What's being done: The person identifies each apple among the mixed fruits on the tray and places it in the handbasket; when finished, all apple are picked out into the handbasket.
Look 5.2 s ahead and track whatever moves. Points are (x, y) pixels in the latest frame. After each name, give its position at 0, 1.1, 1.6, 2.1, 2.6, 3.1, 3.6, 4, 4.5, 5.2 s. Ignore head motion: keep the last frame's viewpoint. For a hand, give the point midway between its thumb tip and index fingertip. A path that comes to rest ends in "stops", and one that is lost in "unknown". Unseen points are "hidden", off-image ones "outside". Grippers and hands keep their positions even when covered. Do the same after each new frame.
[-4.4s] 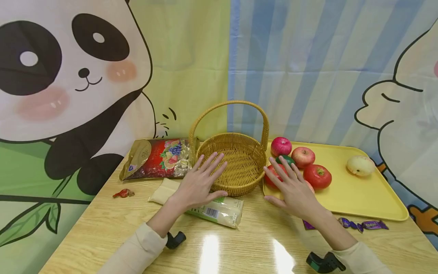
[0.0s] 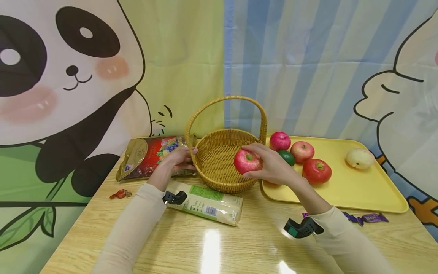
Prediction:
pink-red apple: (248, 161) (223, 168) (220, 171) stops
right hand: (242, 163) (217, 168) (215, 170) (214, 171) (215, 170) (215, 169) (215, 169) (215, 168) (220, 165) (276, 165)

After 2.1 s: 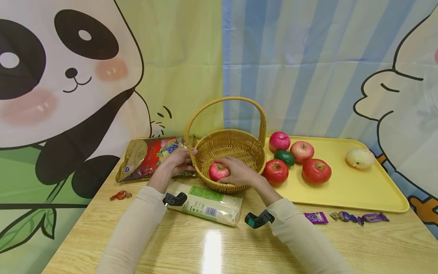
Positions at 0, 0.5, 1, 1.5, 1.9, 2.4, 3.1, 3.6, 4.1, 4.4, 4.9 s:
deep red apple: (275, 172) (275, 172) (275, 172) (275, 172) (275, 172) (275, 172) (275, 172) (275, 172) (276, 171) (277, 171) (283, 164)
right hand: (214, 171) (215, 170) (214, 170) (214, 169) (214, 169) (220, 166) (275, 165) (277, 171) (276, 171) (278, 171) (284, 164)

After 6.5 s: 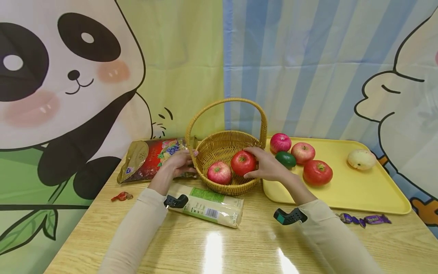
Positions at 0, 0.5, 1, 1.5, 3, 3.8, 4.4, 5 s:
right hand: (243, 163) (241, 165) (239, 168) (238, 169) (237, 168) (246, 165) (299, 163) (318, 171)

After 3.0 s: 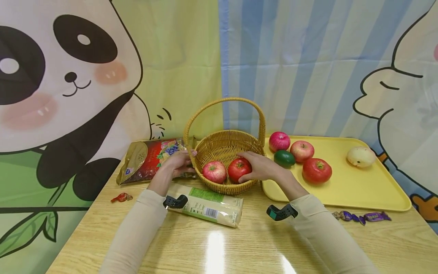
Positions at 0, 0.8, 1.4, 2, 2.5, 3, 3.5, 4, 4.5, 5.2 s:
large red apple: (317, 170) (317, 170) (317, 170) (316, 171) (316, 170) (316, 170) (301, 159) (266, 152) (239, 147) (225, 149)
right hand: (236, 167) (245, 164) (297, 162) (317, 169) (317, 170) (316, 169) (300, 159) (266, 151) (239, 146) (223, 148)

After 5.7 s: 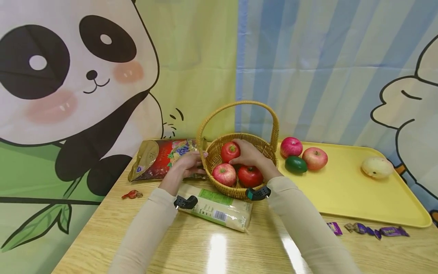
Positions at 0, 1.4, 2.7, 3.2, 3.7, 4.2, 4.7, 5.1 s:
right hand: (229, 151) (224, 151) (223, 152) (228, 151) (258, 153) (310, 149) (319, 156) (318, 157)

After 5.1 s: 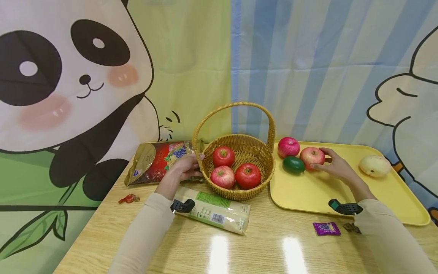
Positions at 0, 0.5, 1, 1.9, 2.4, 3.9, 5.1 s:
pale pink apple: (312, 158) (314, 159) (317, 153) (290, 154) (261, 156) (243, 150) (239, 153)
right hand: (315, 157) (318, 157) (321, 152) (293, 155) (264, 155) (243, 148) (240, 151)

